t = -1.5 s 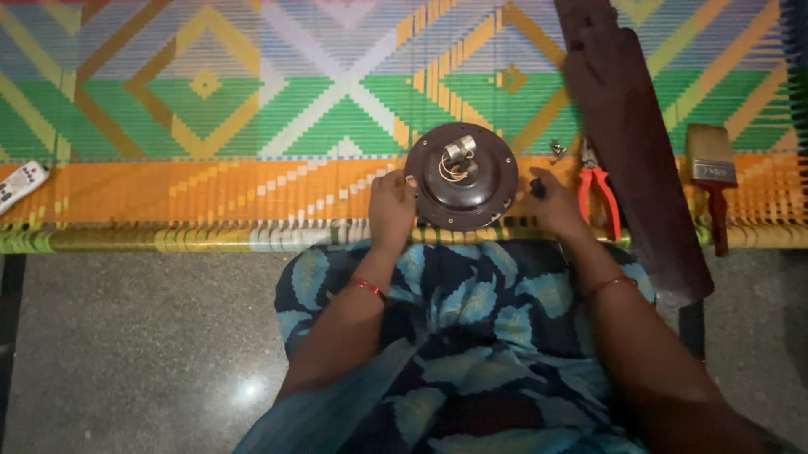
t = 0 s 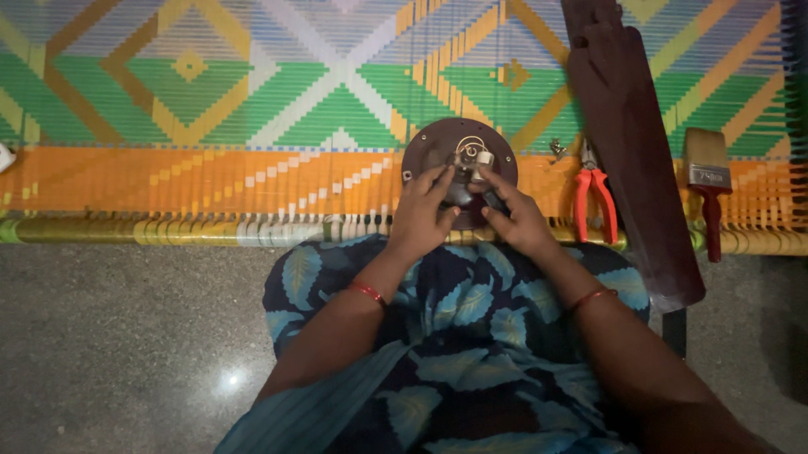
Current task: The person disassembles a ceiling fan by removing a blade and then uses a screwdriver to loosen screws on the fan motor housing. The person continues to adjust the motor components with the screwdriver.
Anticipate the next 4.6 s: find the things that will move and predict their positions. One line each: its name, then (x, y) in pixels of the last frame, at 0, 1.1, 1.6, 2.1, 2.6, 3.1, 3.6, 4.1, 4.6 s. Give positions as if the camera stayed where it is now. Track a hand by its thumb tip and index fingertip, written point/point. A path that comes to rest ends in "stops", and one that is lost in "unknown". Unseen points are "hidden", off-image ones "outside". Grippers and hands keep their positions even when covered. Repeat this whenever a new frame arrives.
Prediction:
black-handled screwdriver: (490, 197) (483, 195) (487, 210) (486, 211) (485, 216) (490, 212) (500, 209) (487, 211) (485, 212)
right hand: (484, 212)/(481, 165) (495, 224)/(515, 225) (488, 235)/(491, 211) (490, 232)/(492, 213) (486, 230)/(480, 208) (500, 211)/(479, 214) (499, 209)/(488, 202) (494, 213)/(478, 210) (495, 209)/(475, 207)

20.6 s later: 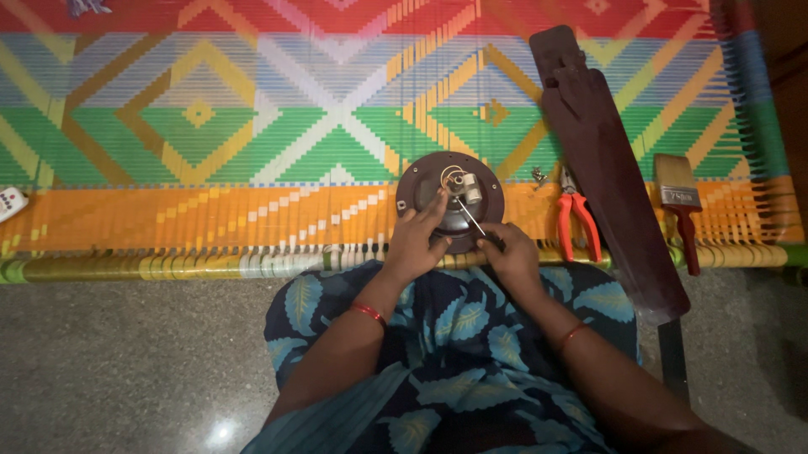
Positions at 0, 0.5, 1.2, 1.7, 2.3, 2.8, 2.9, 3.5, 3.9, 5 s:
black-handled screwdriver: (485, 235) (485, 235) (485, 229) (510, 230) (490, 198) (492, 197) (493, 197) (488, 198) (508, 199) (489, 236)
right hand: (480, 241)/(484, 226) (485, 237)/(486, 225) (479, 241)/(485, 228) (484, 230)/(488, 231) (469, 200)/(468, 209) (468, 198)/(468, 207) (467, 197)/(468, 207) (467, 200)/(468, 200) (488, 216)/(495, 197) (493, 246)/(489, 229)

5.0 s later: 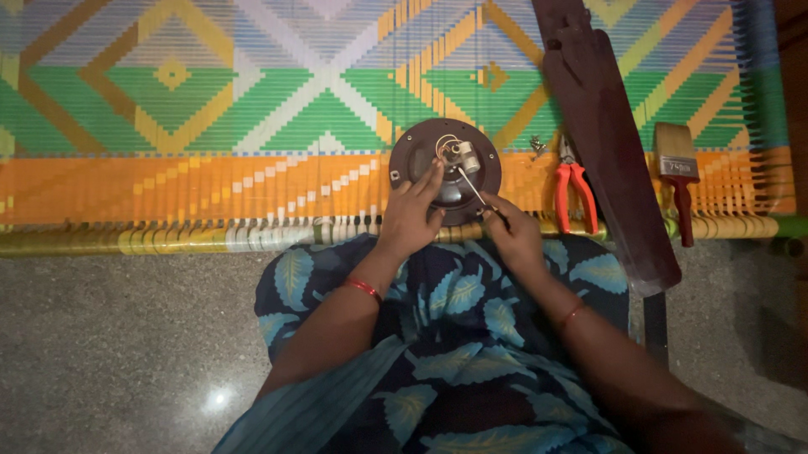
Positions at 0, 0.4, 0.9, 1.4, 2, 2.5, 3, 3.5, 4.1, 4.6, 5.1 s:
black-handled screwdriver: (485, 204) (483, 205) (484, 205) (482, 207) (481, 207) (478, 206) (478, 205) (479, 203) (476, 206) (475, 203) (445, 214)
left hand: (441, 213)/(439, 158) (441, 215)/(439, 160) (442, 215)/(439, 160) (442, 216)/(440, 160) (441, 214)/(438, 158) (441, 213)/(438, 160) (440, 213)/(436, 159) (440, 213)/(436, 159) (441, 213)/(437, 158) (431, 200)/(434, 172) (526, 321)/(564, 282)
right hand: (489, 215)/(484, 196) (486, 216)/(483, 196) (483, 213)/(482, 194) (488, 210)/(485, 195) (478, 216)/(480, 204) (483, 210)/(475, 203) (475, 216)/(478, 201) (478, 206)/(482, 201) (472, 211)/(481, 205) (476, 207)/(476, 203) (447, 223)/(452, 210)

